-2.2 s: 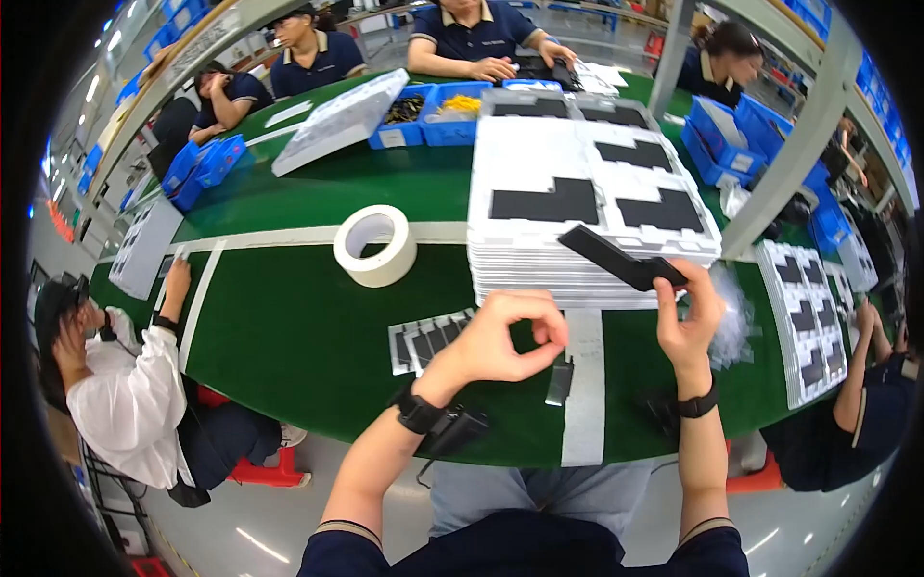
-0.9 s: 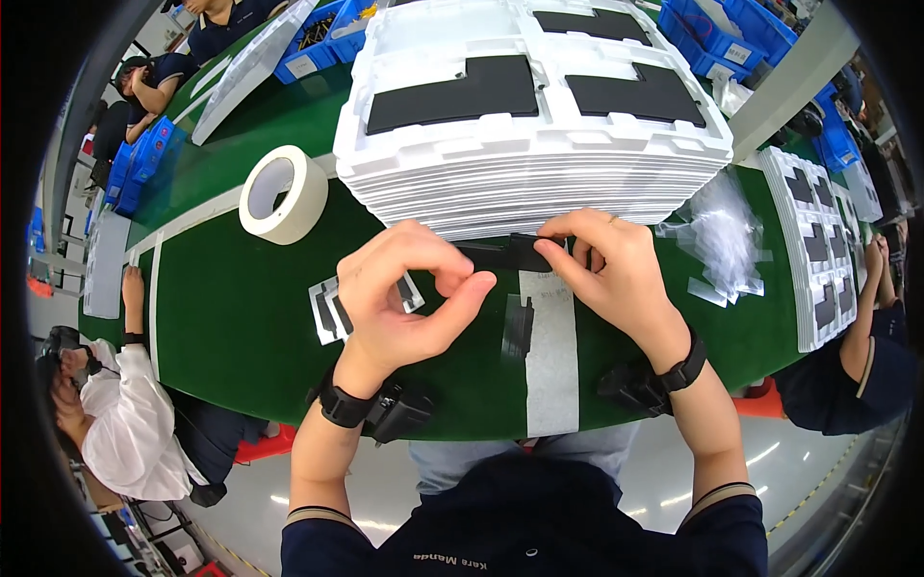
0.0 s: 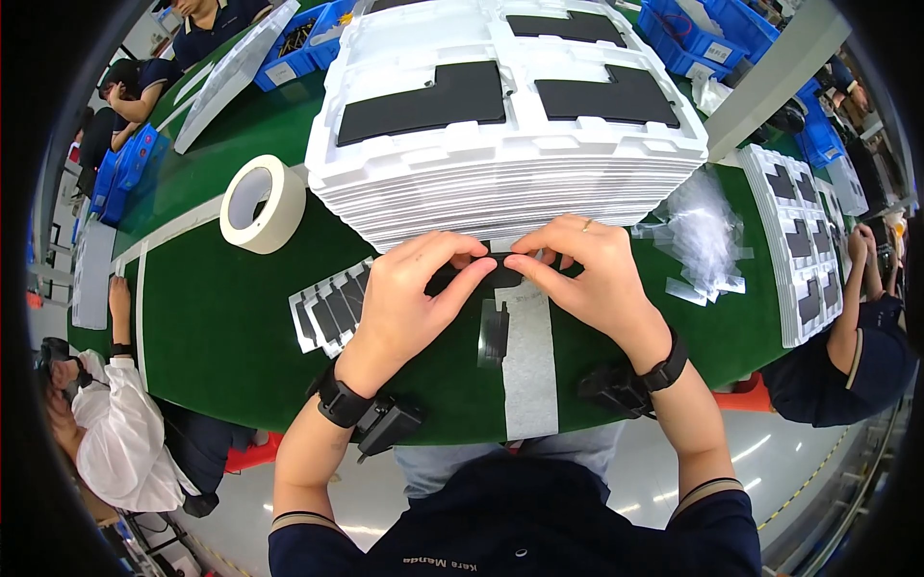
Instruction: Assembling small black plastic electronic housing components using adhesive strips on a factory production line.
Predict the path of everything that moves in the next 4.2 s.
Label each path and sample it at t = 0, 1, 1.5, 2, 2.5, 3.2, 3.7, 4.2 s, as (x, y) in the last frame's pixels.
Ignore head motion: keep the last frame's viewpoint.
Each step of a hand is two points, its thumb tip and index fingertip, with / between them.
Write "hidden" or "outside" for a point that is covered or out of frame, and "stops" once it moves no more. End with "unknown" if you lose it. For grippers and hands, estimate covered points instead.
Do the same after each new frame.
black L-shaped flat component: (500, 271) (498, 272) (496, 274) (500, 273) (572, 318) stops
small black adhesive strip: (495, 333) (495, 333) (495, 333) (495, 333) (494, 333) (527, 357) stops
clear plastic backing film: (488, 335) (488, 335) (488, 335) (488, 335) (487, 338) (520, 358) stops
left hand: (482, 266)/(478, 250) (479, 261)/(474, 250) (479, 268)/(476, 242) (490, 273)/(478, 251) (476, 334)/(484, 304) (509, 366)/(512, 332) stops
right hand: (513, 263)/(520, 252) (508, 267)/(514, 244) (506, 273)/(503, 245) (515, 273)/(510, 247) (579, 384)/(578, 359) (562, 385)/(552, 357) stops

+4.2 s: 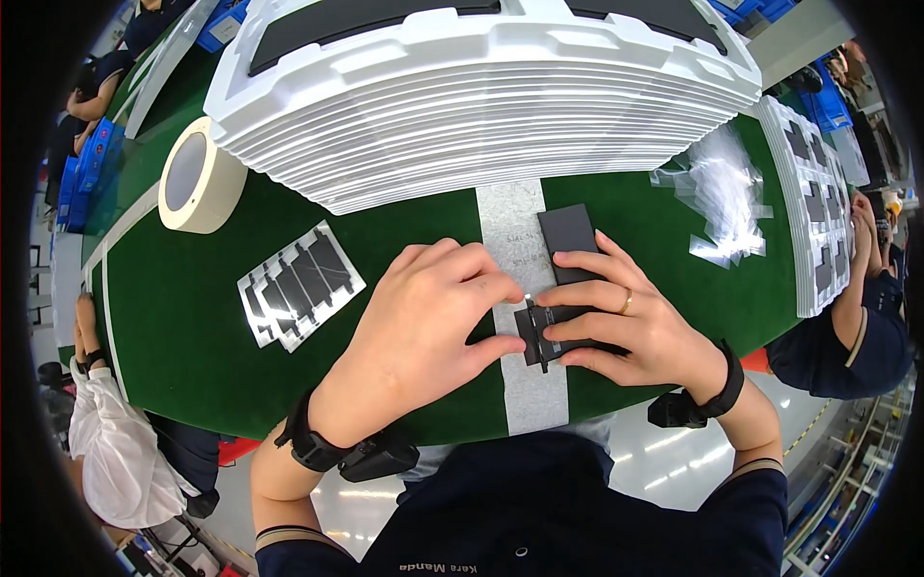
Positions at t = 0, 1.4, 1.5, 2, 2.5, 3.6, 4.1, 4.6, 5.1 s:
black L-shaped flat component: (576, 280) (482, 241) (481, 239) (479, 237) (482, 250) (486, 243) (489, 244) (489, 243) (494, 223)
small black adhesive strip: (530, 335) (469, 213) (466, 209) (463, 206) (468, 208) (489, 181) (486, 176) (486, 173) (504, 167)
left hand: (512, 346)/(510, 301) (470, 239)/(463, 210) (463, 229)/(455, 200) (459, 220)/(444, 192) (460, 225)/(444, 206) (438, 200)/(448, 188) (426, 187)/(437, 180) (426, 188)/(439, 176) (450, 227)/(457, 172)
right hand: (567, 362)/(559, 340) (501, 232)/(500, 201) (499, 226)/(497, 199) (505, 212)/(511, 202) (509, 219)/(516, 213) (493, 234)/(531, 233) (495, 235)/(531, 229) (492, 230)/(530, 228) (496, 219)/(522, 216)

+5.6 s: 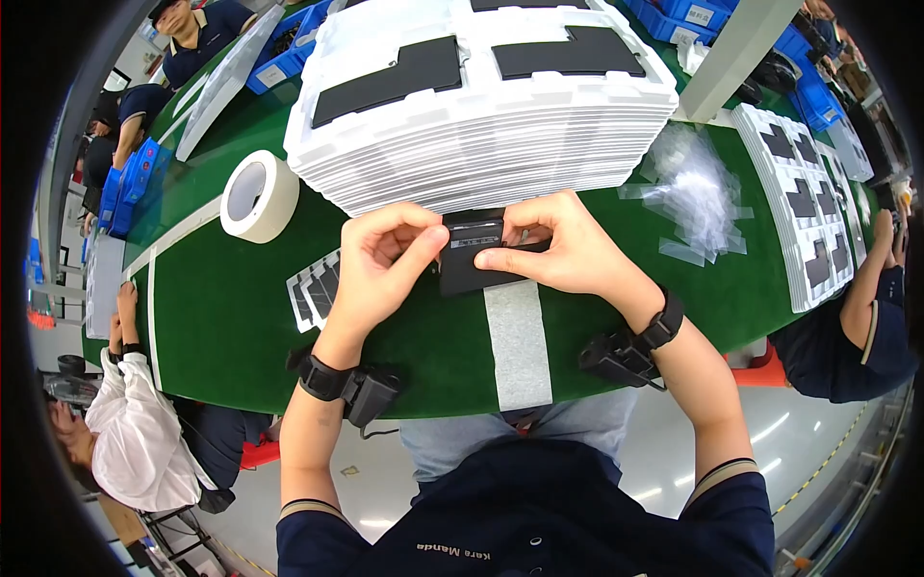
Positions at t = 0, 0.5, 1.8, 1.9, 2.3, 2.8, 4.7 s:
black L-shaped flat component: (475, 265) (478, 248) (470, 272) (473, 281) (464, 265) (476, 283) (463, 244)
small black adhesive strip: (474, 218) (482, 195) (467, 207) (476, 217) (458, 197) (482, 221) hidden
left hand: (446, 234)/(445, 233) (456, 224)/(462, 231) (441, 217)/(450, 235) (453, 228)/(461, 245) (433, 202)/(447, 223) (457, 234)/(453, 248) (447, 251)/(469, 230)
right hand: (478, 264)/(514, 256) (473, 244)/(501, 247) (489, 260)/(461, 198) (483, 266)/(456, 199) (482, 273)/(453, 184) (485, 218)/(488, 237) (505, 212)/(494, 180)

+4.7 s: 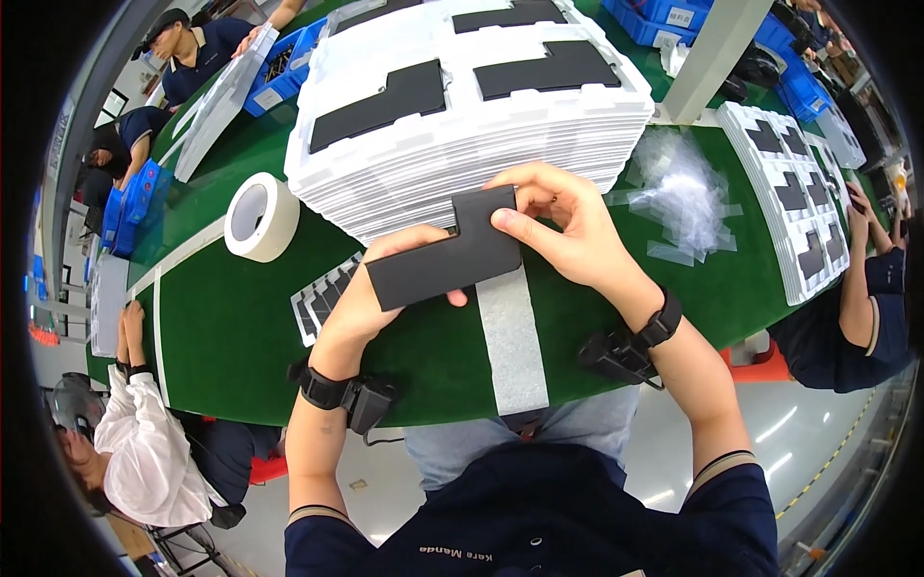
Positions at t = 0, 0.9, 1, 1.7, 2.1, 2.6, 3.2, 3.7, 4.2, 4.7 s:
black L-shaped flat component: (456, 257) (451, 279) (450, 282) (375, 57) (385, 46) stops
clear plastic backing film: hidden hidden hidden (428, 248) (423, 260) (423, 258) (436, 262) (438, 268) (440, 275) hidden
left hand: (441, 264)/(462, 243) (403, 262)/(415, 261) (405, 265)/(415, 265) (347, 39)/(316, 46) (410, 64)/(385, 53) (329, 230)/(304, 200) (437, 266)/(428, 247) (439, 274)/(439, 250) (427, 271)/(433, 238) (428, 271)/(438, 242)
right hand: (495, 225)/(483, 195) (469, 231)/(481, 249) (467, 234)/(478, 250) (454, 238)/(447, 235) (451, 258)/(452, 247) (466, 267)/(455, 252) (477, 281)/(453, 258) (477, 293)/(457, 283) (478, 284)/(459, 272) (625, 242)/(604, 200)

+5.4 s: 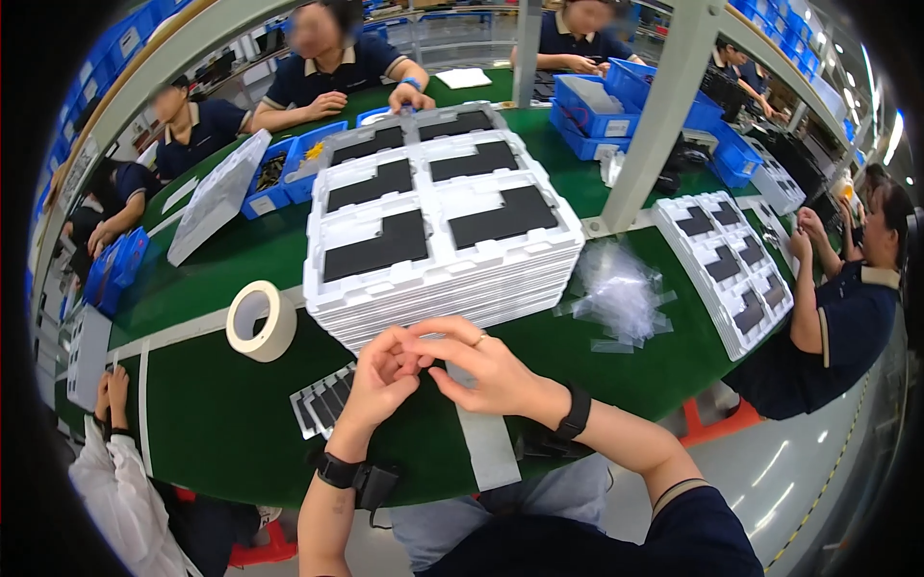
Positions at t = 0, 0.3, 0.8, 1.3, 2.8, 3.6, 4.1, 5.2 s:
left hand: (415, 379)/(420, 345) (441, 377)/(445, 335) (449, 369)/(444, 344) (455, 369)/(442, 339) (464, 402)/(471, 332) (456, 409)/(467, 334) (455, 405)/(469, 341) (438, 395)/(429, 325)
right hand: (437, 376)/(405, 349) (449, 372)/(414, 353) (460, 371)/(419, 349) (462, 373)/(421, 353) (472, 398)/(405, 375) (468, 402)/(393, 373) (460, 406)/(389, 376) (456, 389)/(415, 360)

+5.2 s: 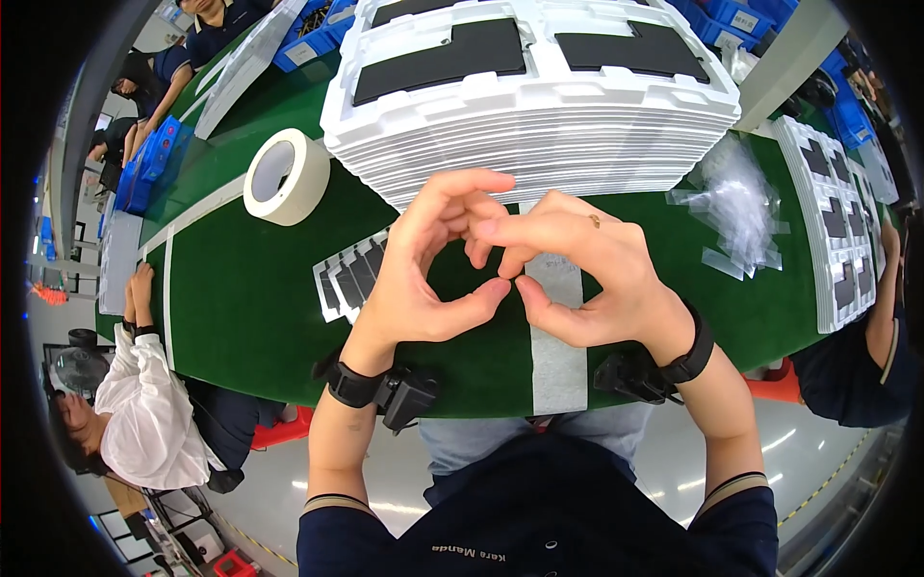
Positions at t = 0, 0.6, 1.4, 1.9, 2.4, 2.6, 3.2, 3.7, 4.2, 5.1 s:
left hand: (503, 284)/(507, 180) (484, 250)/(503, 179) (495, 262)/(505, 154) (498, 271)/(519, 162) (520, 278)/(520, 157) (518, 275)/(521, 154) (517, 280)/(528, 159) (514, 273)/(524, 154) (496, 246)/(483, 128) (492, 248)/(419, 116)
right hand: (531, 279)/(481, 230) (524, 264)/(479, 228) (519, 262)/(480, 213) (515, 277)/(474, 227) (518, 276)/(480, 216) (520, 274)/(483, 214) (519, 274)/(486, 217) (522, 272)/(483, 214) (533, 258)/(497, 183) (537, 264)/(524, 157)

